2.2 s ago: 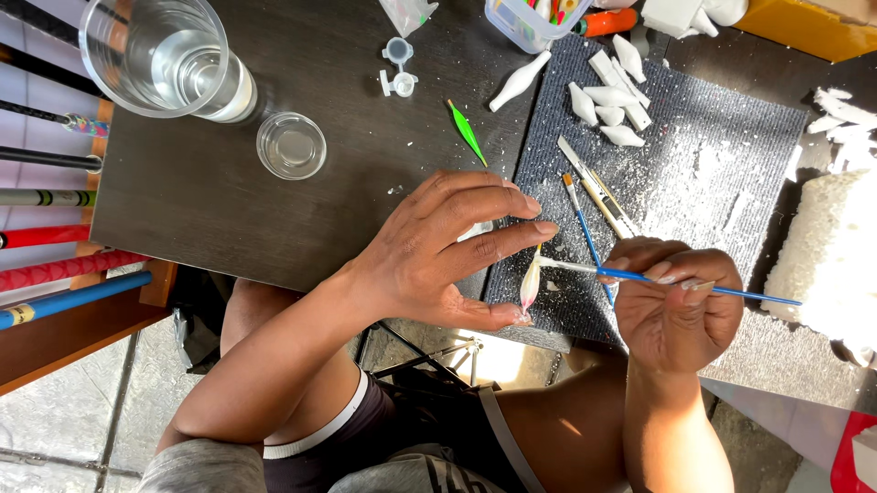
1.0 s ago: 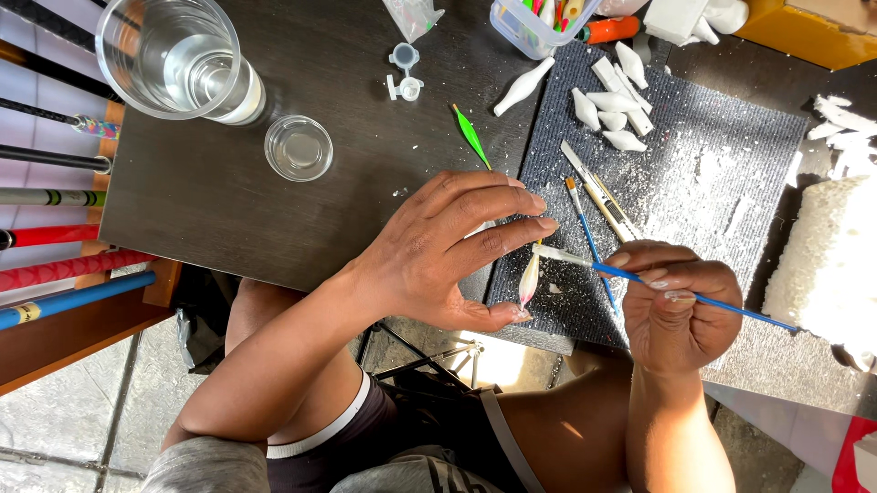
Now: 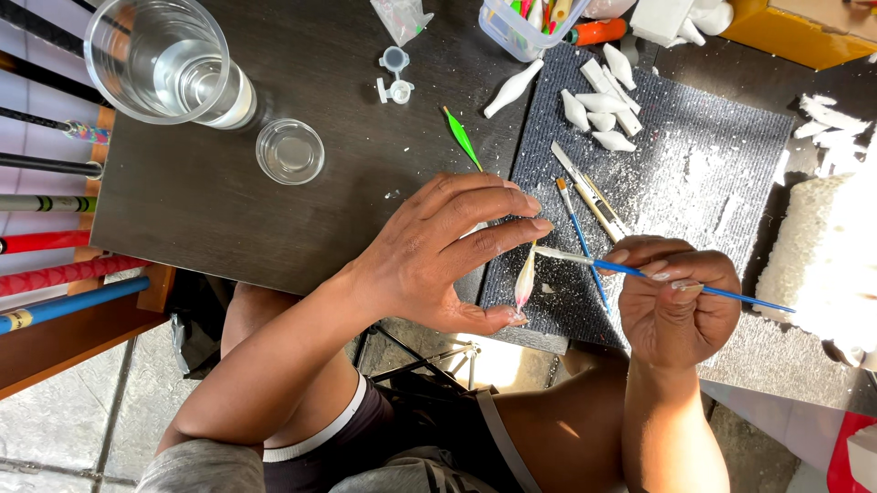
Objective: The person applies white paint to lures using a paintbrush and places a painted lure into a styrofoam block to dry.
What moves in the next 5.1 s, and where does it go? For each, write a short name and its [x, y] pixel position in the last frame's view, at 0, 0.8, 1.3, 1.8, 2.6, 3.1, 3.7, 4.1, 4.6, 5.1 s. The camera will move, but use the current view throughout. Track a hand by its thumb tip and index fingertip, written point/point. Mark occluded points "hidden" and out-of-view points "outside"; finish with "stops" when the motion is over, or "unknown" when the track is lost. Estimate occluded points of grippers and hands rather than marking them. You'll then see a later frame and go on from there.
blue paintbrush with white-coated bristles: [663, 279] [665, 276] [677, 268] [651, 291] [633, 302] [634, 306] [646, 329] [647, 341] [649, 341] [647, 371]
white lure with pink tip: [525, 281] [531, 287] [533, 289] [489, 242] [490, 252] [495, 269] [499, 275] [505, 279] [510, 284] [516, 284]
left hand: [522, 300]/[542, 227] [522, 316]/[551, 234] [528, 315]/[553, 238] [438, 262]/[545, 215] [442, 267]/[547, 229] [444, 292]/[550, 246] [447, 300]/[553, 248] [460, 304]/[554, 250] [472, 315]/[557, 251] [486, 323]/[560, 243]
right hand: [680, 285]/[663, 273] [681, 280]/[668, 272] [707, 270]/[681, 266] [671, 308]/[646, 288] [649, 319]/[621, 304] [652, 325]/[617, 306] [663, 340]/[628, 323] [659, 359]/[623, 333] [658, 358]/[619, 331] [653, 385]/[610, 359]

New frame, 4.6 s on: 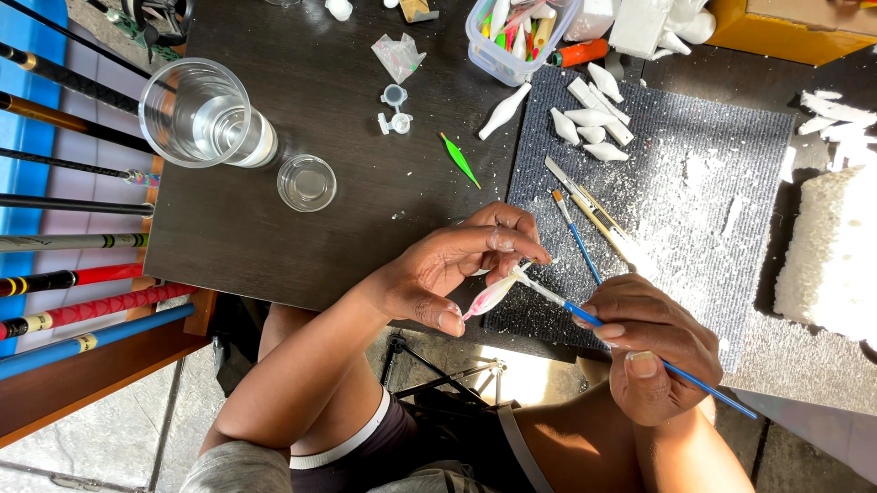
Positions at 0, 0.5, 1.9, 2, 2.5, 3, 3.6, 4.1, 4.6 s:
blue paintbrush with white-coated bristles: [634, 344] [632, 373] [608, 353] [608, 348] [609, 360] [606, 384] [672, 347] [670, 310] [620, 335]
white lure with pink tip: [493, 293] [499, 293] [495, 284] [497, 284] [501, 285] [500, 277] [516, 277] [518, 272] [511, 264]
left hand: [452, 322]/[542, 261] [468, 329]/[544, 253] [472, 336]/[523, 225] [474, 333]/[525, 226] [485, 337]/[526, 225] [486, 323]/[516, 216] [508, 306]/[527, 220] [524, 294]/[522, 222] [515, 280]/[514, 220]
right hand: [641, 359]/[607, 336] [635, 385]/[598, 363] [614, 364]/[601, 336] [615, 355]/[599, 328] [613, 373]/[598, 353] [615, 395]/[586, 365] [695, 373]/[663, 340] [694, 317]/[677, 300] [632, 348]/[614, 316]

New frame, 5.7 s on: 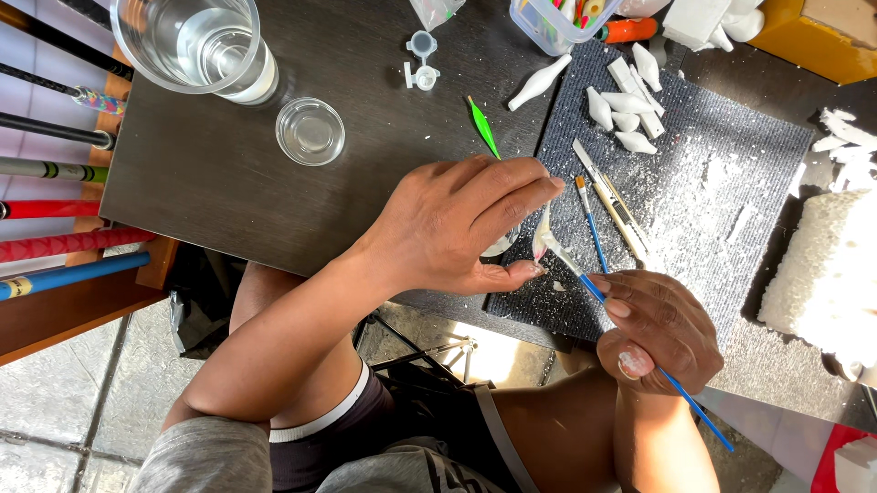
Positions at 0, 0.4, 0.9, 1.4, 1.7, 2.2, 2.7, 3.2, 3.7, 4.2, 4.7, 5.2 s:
blue paintbrush with white-coated bristles: [637, 341] [640, 351] [706, 318] [635, 250] [627, 253] [628, 249] [630, 243] [628, 242] [625, 242] [620, 241] [664, 239] [676, 252]
white lure with pink tip: [541, 234] [539, 226] [541, 235] [557, 265] [558, 265] [562, 264] [564, 278] [567, 282] [567, 285] [565, 289] [545, 249] [534, 223]
left hand: [541, 253]/[554, 182] [546, 251]/[544, 169] [539, 252]/[549, 177] [557, 283]/[576, 213] [553, 280]/[576, 220] [557, 277]/[589, 224] [559, 296]/[590, 243] [560, 298]/[590, 242] [559, 303]/[590, 243] [558, 307]/[590, 247] [540, 264]/[560, 199] [523, 241]/[540, 173]
right hand: [637, 355]/[619, 310] [638, 363]/[613, 316] [719, 339]/[705, 312] [633, 269]/[629, 251] [631, 267]/[620, 247] [608, 259]/[620, 244] [583, 265]/[618, 243] [584, 265]/[617, 241] [583, 267]/[615, 240] [583, 270]/[612, 242] [670, 242]/[647, 229] [696, 257]/[663, 248]

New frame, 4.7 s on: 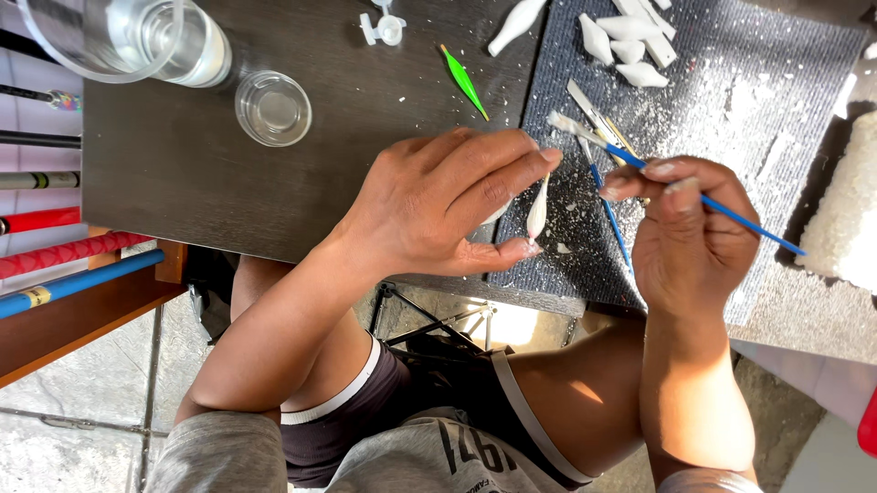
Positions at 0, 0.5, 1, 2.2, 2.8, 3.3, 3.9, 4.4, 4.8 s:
blue paintbrush with white-coated bristles: [676, 185] [691, 198] [611, 260] [661, 281] [665, 290] [713, 224] [647, 192] [650, 187] [645, 184]
white lure with pink tip: [537, 211] [524, 182] [519, 177] [517, 175] [517, 176] [534, 225] [558, 232] stops
left hand: [534, 227]/[548, 151] [516, 203]/[523, 123] [516, 205]/[516, 118] [527, 198]/[512, 109] [528, 210]/[507, 110] [535, 260]/[543, 158] [549, 245]/[574, 182] [549, 235]/[587, 188] [557, 244]/[583, 185]
right hand: [682, 188]/[656, 174] [714, 201]/[678, 195] [600, 253]/[582, 239] [621, 258]/[626, 271] [656, 292]/[615, 277] [742, 246]/[720, 221] [582, 211]/[614, 195] [578, 208]/[621, 186] [585, 209]/[623, 184]

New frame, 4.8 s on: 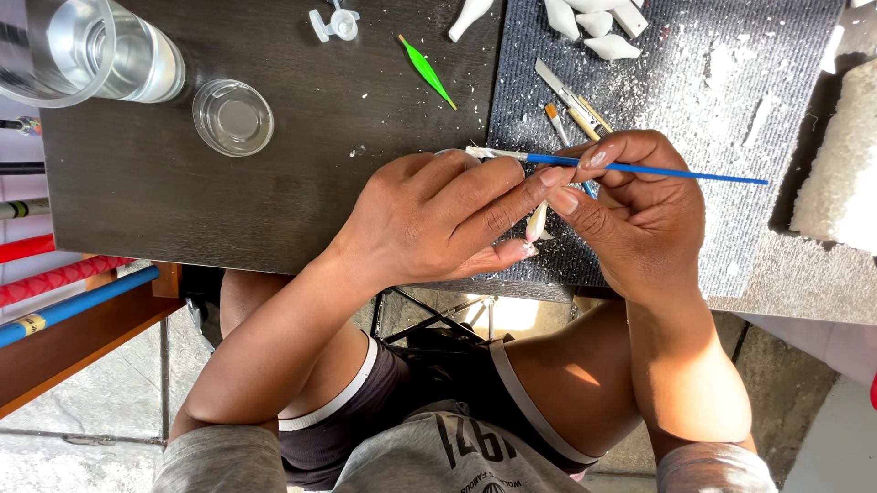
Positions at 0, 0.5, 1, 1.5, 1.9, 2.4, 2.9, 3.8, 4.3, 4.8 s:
blue paintbrush with white-coated bristles: [617, 166] [633, 162] [658, 177] [582, 240] [599, 253] [694, 171] [643, 333] outside outside outside
white lure with pink tip: [537, 219] [524, 210] [492, 155] [487, 153] [483, 140] [484, 176] [500, 301] [509, 446] outside outside
left hand: [533, 234]/[550, 173] [519, 234]/[532, 161] [491, 178]/[475, 96] [480, 174]/[474, 92] [483, 171]/[459, 81] [500, 222]/[470, 98] [497, 355]/[508, 227] [492, 482]/[527, 373] [426, 393]/[415, 301] [373, 271]/[330, 173]
right hand: [558, 196]/[594, 167] [607, 163]/[602, 153] [656, 175]/[652, 165] [561, 207]/[558, 220] [568, 216]/[567, 230] [632, 192]/[664, 183] [555, 306]/[584, 350] outside outside outside

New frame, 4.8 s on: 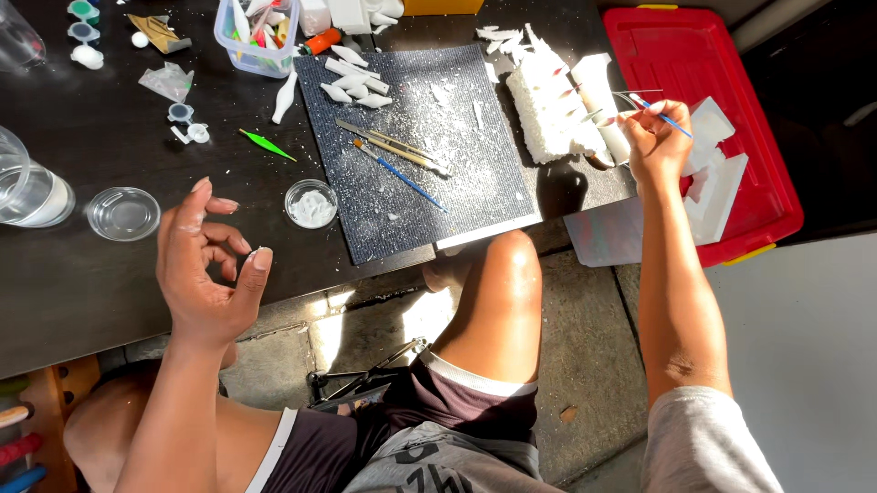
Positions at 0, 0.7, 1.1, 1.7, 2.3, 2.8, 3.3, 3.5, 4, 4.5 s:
blue paintbrush with white-coated bristles: [654, 111] [657, 116] [668, 107] [589, 207] [481, 246] [473, 241] [445, 240] [426, 224] [371, 147] [362, 172]
white lure with pink tip: [603, 122] [592, 129] [582, 128] stops
left hand: [261, 250]/[207, 189] [265, 245]/[207, 184] [264, 240]/[206, 183] [257, 220]/[196, 175] [275, 239]/[237, 207] [135, 212]/[98, 175] outside [97, 203]/[68, 184] [168, 135]/[157, 107] [210, 134]/[203, 111]
right hand: [622, 115]/[651, 111] [615, 120]/[646, 113] [636, 107]/[660, 105] [617, 207]/[575, 192] [515, 242]/[468, 235] [502, 236]/[460, 233] [455, 235]/[428, 228] [423, 213]/[402, 214] [357, 134]/[354, 153] [336, 166]/[341, 176]

